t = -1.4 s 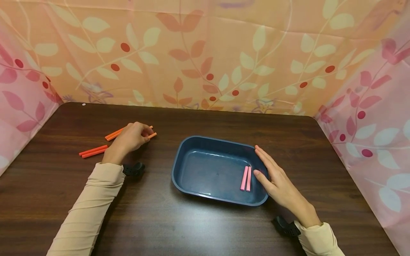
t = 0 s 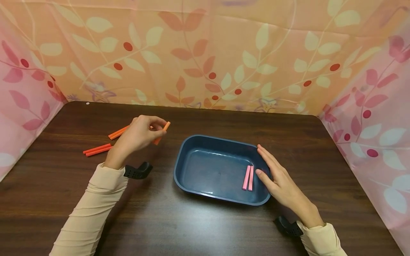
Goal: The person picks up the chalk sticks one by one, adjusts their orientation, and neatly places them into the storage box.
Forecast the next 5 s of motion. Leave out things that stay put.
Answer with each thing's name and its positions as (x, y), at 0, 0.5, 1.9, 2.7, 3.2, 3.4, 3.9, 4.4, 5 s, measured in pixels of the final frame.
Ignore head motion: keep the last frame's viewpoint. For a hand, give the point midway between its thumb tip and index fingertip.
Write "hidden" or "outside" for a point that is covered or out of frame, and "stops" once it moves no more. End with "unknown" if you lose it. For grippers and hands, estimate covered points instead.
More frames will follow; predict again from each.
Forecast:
light orange chalk stick: (162, 133) (177, 136) (220, 153) (236, 160) (236, 165) (237, 166) (240, 168) (244, 172) (244, 172)
left hand: (165, 129) (181, 132) (224, 149) (239, 156) (241, 162) (242, 164) (244, 164) (243, 165) (242, 159)

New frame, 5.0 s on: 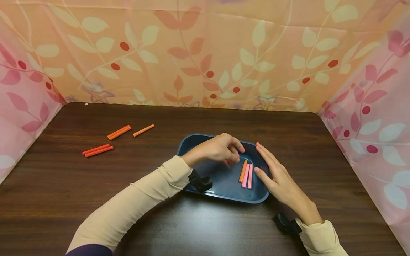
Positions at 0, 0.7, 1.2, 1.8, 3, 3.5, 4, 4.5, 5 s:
left hand: (241, 157) (229, 145) (216, 137) (200, 130) (165, 123) (152, 124) (147, 127) stops

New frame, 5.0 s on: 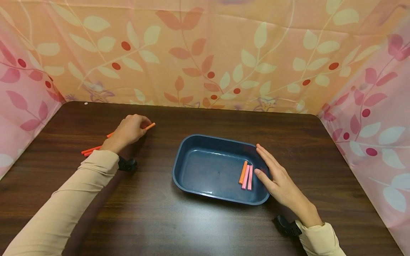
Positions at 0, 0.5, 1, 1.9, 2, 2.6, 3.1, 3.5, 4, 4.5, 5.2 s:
light orange chalk stick: (146, 129) (152, 126) (162, 126) (184, 136) (186, 136) (201, 143) (212, 148) (221, 152) (227, 156) (230, 163) (235, 169)
left hand: (147, 128) (152, 125) (163, 125) (186, 133) (189, 134) (204, 140) (216, 145) (224, 149) (231, 153) (235, 159) (239, 165)

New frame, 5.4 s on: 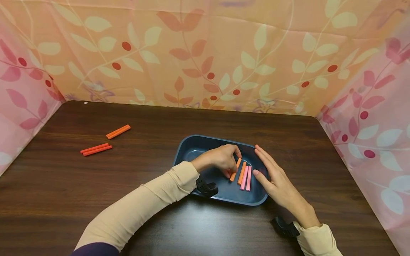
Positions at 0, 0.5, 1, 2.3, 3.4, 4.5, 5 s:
left hand: (239, 167) (239, 167) (235, 163) (215, 149) (183, 146) (147, 134) (131, 130)

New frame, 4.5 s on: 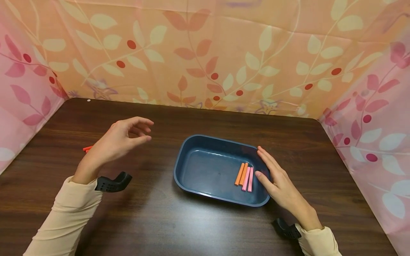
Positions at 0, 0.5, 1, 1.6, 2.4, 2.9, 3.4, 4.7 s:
red chalk stick: (103, 149) (103, 149) (103, 149) (102, 149) (101, 149) (103, 149) (112, 147) (124, 144)
left hand: (151, 133) (135, 128) (121, 133) (114, 142) (102, 149) (105, 149) (115, 146) (129, 142)

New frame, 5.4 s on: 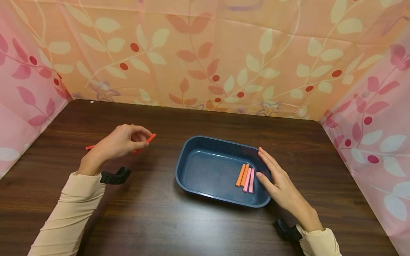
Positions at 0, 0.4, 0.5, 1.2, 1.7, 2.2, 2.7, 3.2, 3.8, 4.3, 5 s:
red chalk stick: (146, 144) (156, 143) (159, 143) (176, 143) (191, 145) (203, 145) (217, 150) (226, 156) (234, 159) (236, 164) (235, 170)
left hand: (148, 143) (159, 141) (161, 141) (179, 140) (194, 142) (206, 141) (220, 146) (230, 152) (238, 155) (240, 160) (240, 167)

